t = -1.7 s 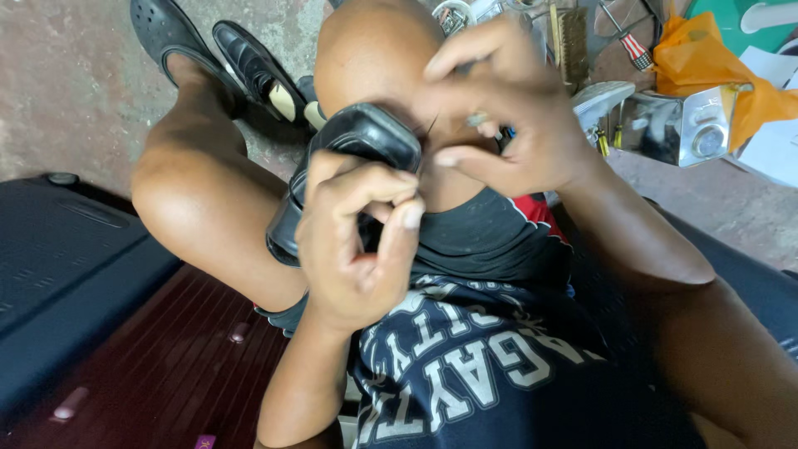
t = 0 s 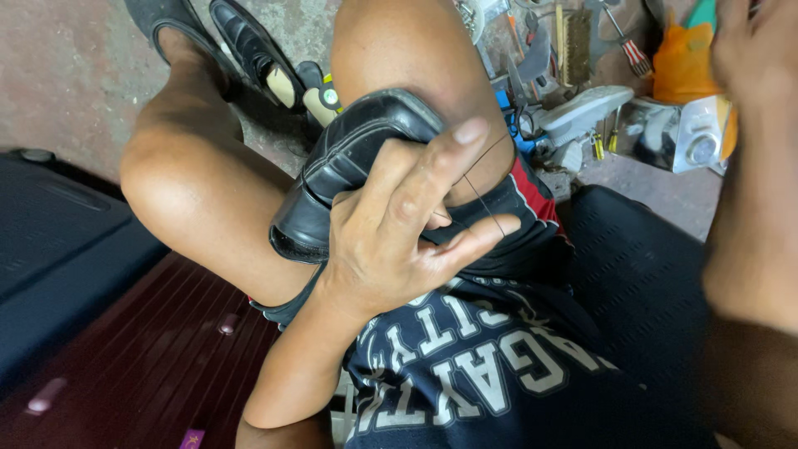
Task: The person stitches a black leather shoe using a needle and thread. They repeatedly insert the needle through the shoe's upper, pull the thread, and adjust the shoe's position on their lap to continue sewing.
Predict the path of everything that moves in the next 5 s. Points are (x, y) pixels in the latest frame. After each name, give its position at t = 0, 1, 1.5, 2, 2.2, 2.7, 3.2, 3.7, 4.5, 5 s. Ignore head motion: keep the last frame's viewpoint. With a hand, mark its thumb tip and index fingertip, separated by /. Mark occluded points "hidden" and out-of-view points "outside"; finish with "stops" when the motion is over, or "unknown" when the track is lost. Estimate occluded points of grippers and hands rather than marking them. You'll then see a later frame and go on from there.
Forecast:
black leather loafer: (349, 162) (368, 153) (364, 144) (366, 144) (357, 146) (352, 154) (344, 167) (352, 161) (321, 170) (357, 138)
wooden-handled stitching awl: hidden (508, 114) (509, 99) (502, 94) (493, 96) (505, 148) (467, 122) (540, 169) (506, 35) (531, 55)
black thread: (480, 193) hidden hidden (241, 244) (227, 254) (222, 267) (262, 239) (216, 259) (414, 102) (193, 238)
left hand: (514, 228)/(467, 129) (339, 255)/(319, 233) (204, 282)/(207, 333) (195, 278)/(197, 282) (314, 237)/(302, 231) (298, 220)/(290, 255) (267, 240)/(270, 285) (319, 230)/(310, 234) (387, 193)/(254, 117) (426, 142)/(328, 61)

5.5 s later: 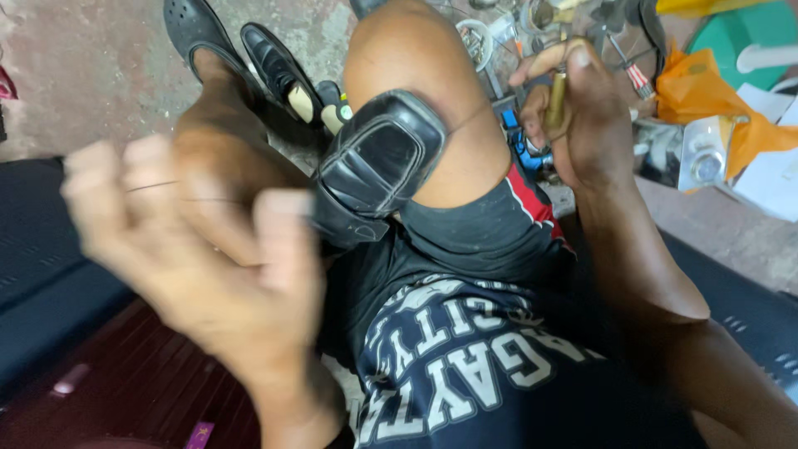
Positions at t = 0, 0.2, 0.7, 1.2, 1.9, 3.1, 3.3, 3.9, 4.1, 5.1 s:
black leather loafer: (372, 168) (397, 158) (362, 223) (368, 216) (395, 211) (417, 198) (407, 204) (412, 211) (399, 209) (402, 197)
wooden-handled stitching awl: (557, 90) (548, 125) (479, 227) (481, 236) hidden hidden hidden (528, 183) (534, 190) hidden
black thread: (468, 121) (468, 118) (454, 125) (444, 131) (458, 141) (473, 138) (286, 251) (278, 256) (264, 267) (269, 261)
left hand: (299, 203)/(179, 159) (454, 170)/(360, 67) (383, 274)/(348, 117) (398, 257)/(357, 124) (427, 229)/(392, 138) (455, 204)/(408, 140) (437, 221)/(378, 159) (328, 268)/(391, 216) (315, 275)/(376, 218) (316, 245)/(378, 196)
right hand: (576, 55)/(548, 73) (552, 83)/(523, 91) (436, 226)/(405, 203) (445, 238)/(404, 204) (472, 220)/(446, 206) (482, 206)/(474, 195) (477, 205)/(477, 195) (513, 180)/(496, 184) (502, 190)/(488, 191) (502, 201)/(506, 196)

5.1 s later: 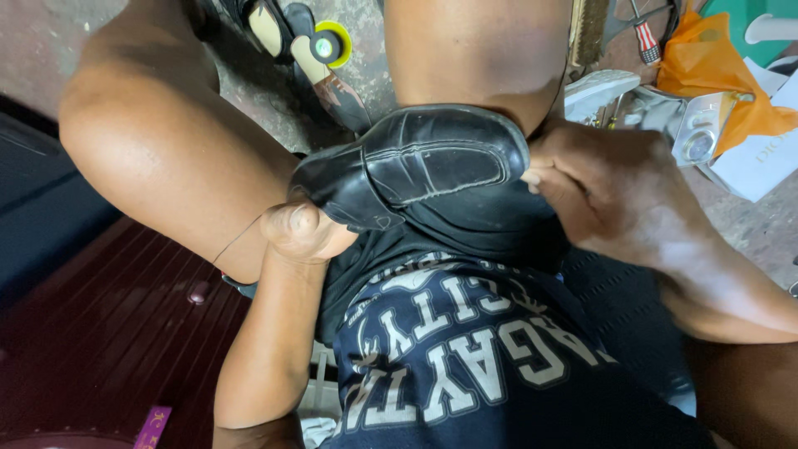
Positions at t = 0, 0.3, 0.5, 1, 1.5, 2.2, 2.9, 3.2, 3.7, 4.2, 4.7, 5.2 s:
black leather loafer: (409, 162) (414, 162) (414, 160) (403, 167) (402, 169) (405, 141) (408, 137) (390, 136) (362, 140) (282, 181) (292, 186) (285, 179)
wooden-handled stitching awl: hidden hidden hidden hidden (566, 172) (604, 127) (573, 138) (548, 151) (508, 171) (431, 188) stops
black thread: (239, 237) (239, 238) (239, 239) (243, 230) (240, 235) (225, 249) (198, 254) (185, 256) (160, 261) (205, 277) (107, 272) (85, 279)
left hand: (302, 219)/(378, 158) (301, 216)/(383, 157) (300, 218)/(384, 160) (328, 243)/(391, 161) (319, 243)/(377, 162) (236, 234)/(355, 177) (108, 258)/(105, 271) (228, 274)/(124, 193) (43, 264)/(47, 267) (187, 312)/(187, 297) outside (217, 254)/(200, 239)
right hand: (529, 175)/(534, 169) (511, 179)/(543, 164) (519, 179)/(546, 162) (541, 170)/(541, 172) (524, 166)/(528, 168) (332, 264)/(363, 211) (390, 202)/(432, 162) (388, 194)/(445, 133) (357, 196)/(403, 138) (276, 249)/(273, 198) (286, 250)/(287, 194) (279, 249)/(274, 193)

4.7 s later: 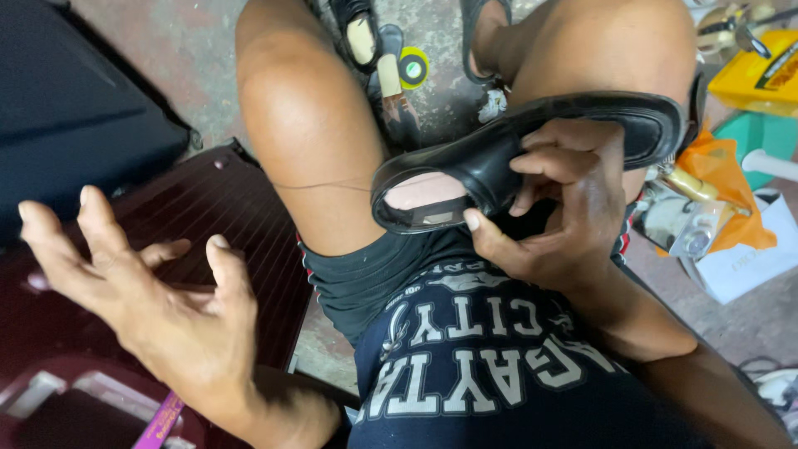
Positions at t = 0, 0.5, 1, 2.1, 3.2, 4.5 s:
wooden-handled stitching awl: (683, 183) (682, 180) (679, 177) (698, 215) (668, 167) (673, 167)
black thread: (324, 186) (308, 186) (316, 221) (320, 216) (304, 211) hidden
left hand: (192, 231)/(166, 235) (418, 196)/(419, 179) (417, 266)/(416, 264) (468, 186)/(483, 178) (464, 183)/(490, 168) (462, 188)/(482, 162)
right hand: (469, 210)/(525, 159) (465, 207)/(516, 155) (457, 206)/(500, 165) (457, 215)/(471, 184) (670, 173)/(679, 152) (643, 181)/(641, 114)

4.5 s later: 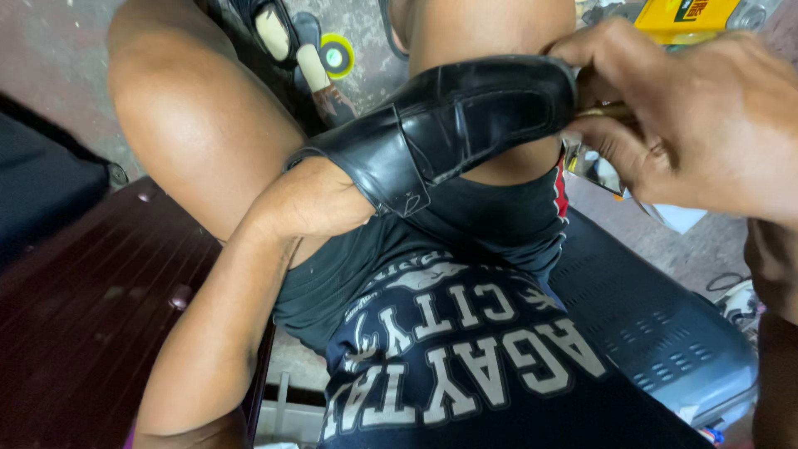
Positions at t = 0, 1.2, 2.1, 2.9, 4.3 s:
black leather loafer: (436, 131) (405, 133) (426, 131) (424, 122) (406, 128)
wooden-handled stitching awl: (605, 112) (548, 120) (586, 130) (545, 142) (689, 71)
black thread: hidden hidden (510, 137) (498, 157) (507, 225)
left hand: (400, 174)/(418, 142) (351, 186)/(361, 193) (383, 205)/(372, 185) (511, 176)/(522, 115) (572, 257)/(598, 85)
right hand: (579, 133)/(564, 63) (524, 141)/(548, 106) (521, 158)/(596, 140) (505, 161)/(514, 148) (671, 41)/(670, 43)

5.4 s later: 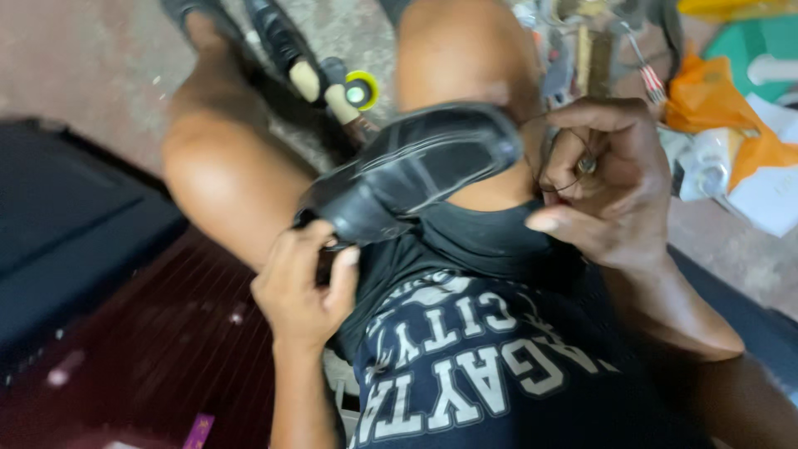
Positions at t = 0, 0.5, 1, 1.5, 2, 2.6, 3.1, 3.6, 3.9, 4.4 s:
black leather loafer: (409, 172) (433, 153) (432, 148) (416, 154) (389, 166) (400, 168) (421, 172) (423, 159) (446, 153) (447, 148)
wooden-handled stitching awl: (586, 163) (579, 128) (575, 117) (557, 142) (568, 176) (553, 128) (558, 130) (574, 121) (591, 140) (629, 29)
black thread: (549, 175) (281, 235) (281, 238) (257, 250) (502, 88) (291, 212) (278, 238) (282, 252) (286, 265) (297, 258)
left hand: (342, 245)/(325, 231) (217, 261)/(220, 309) (212, 244)/(209, 250) (351, 215)/(341, 233) (335, 209)/(317, 243) (321, 235)/(311, 240) (354, 235)/(322, 273) (356, 216)/(305, 180) (516, 166)/(444, 71) (509, 155)/(455, 78)
right hand: (539, 211)/(574, 118) (504, 140)/(550, 86) (507, 139)/(547, 79) (499, 161)/(541, 80) (518, 201)/(546, 86) (480, 188)/(499, 113) (481, 141)/(493, 105) (529, 156)/(545, 123) (629, 98)/(607, 118) (585, 39)/(573, 81)

